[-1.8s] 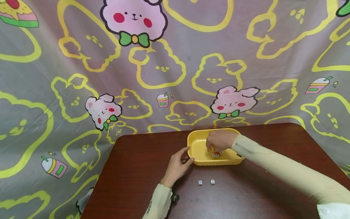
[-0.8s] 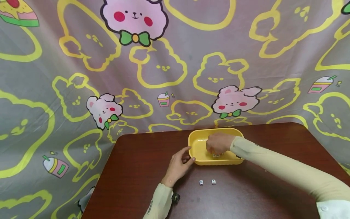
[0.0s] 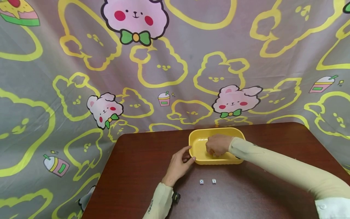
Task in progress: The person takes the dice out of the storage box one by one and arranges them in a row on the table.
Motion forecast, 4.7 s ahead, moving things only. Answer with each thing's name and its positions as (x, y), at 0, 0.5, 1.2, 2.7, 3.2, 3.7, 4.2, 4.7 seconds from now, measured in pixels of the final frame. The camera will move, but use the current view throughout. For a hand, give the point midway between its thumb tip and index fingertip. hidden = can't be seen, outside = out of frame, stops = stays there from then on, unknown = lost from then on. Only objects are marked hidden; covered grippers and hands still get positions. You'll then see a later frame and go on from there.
white die: hidden hidden hidden (214, 152) (216, 157) (218, 162) (221, 165) (222, 169)
right hand: (215, 155) (215, 155) (215, 154) (214, 156) (215, 160) (217, 163) (219, 167) (223, 169)

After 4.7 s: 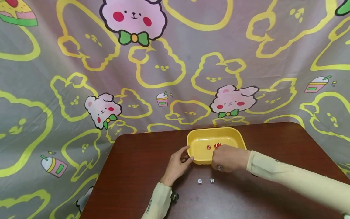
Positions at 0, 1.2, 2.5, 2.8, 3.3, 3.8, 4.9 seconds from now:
white die: (220, 168) (223, 178) stops
right hand: (221, 168) (225, 178) (226, 179) (225, 179) (225, 176) (223, 168) (220, 153)

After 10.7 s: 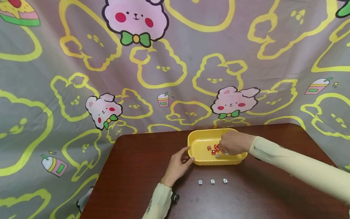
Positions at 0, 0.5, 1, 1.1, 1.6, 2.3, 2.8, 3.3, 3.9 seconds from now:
white die: (226, 152) (230, 155) (231, 159) (232, 160) (235, 164) (238, 171) (240, 175) (241, 178) (241, 179)
right hand: (226, 153) (229, 155) (231, 161) (232, 163) (234, 166) (237, 172) (241, 175) (242, 178) (242, 178)

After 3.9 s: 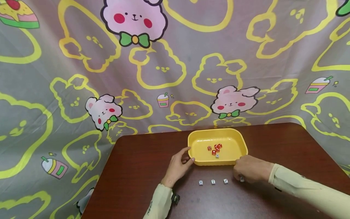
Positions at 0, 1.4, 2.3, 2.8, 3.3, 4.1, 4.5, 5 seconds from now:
right hand: (243, 178) (242, 179) (240, 176) (236, 171) (232, 165) (228, 157) (225, 154) (221, 153)

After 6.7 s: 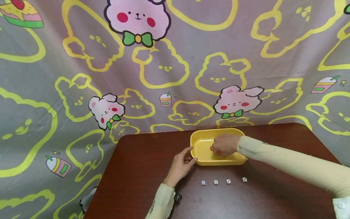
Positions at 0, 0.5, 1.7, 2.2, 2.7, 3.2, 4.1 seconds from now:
white die: (220, 156) (220, 156) hidden hidden (221, 154) (223, 153) (228, 150)

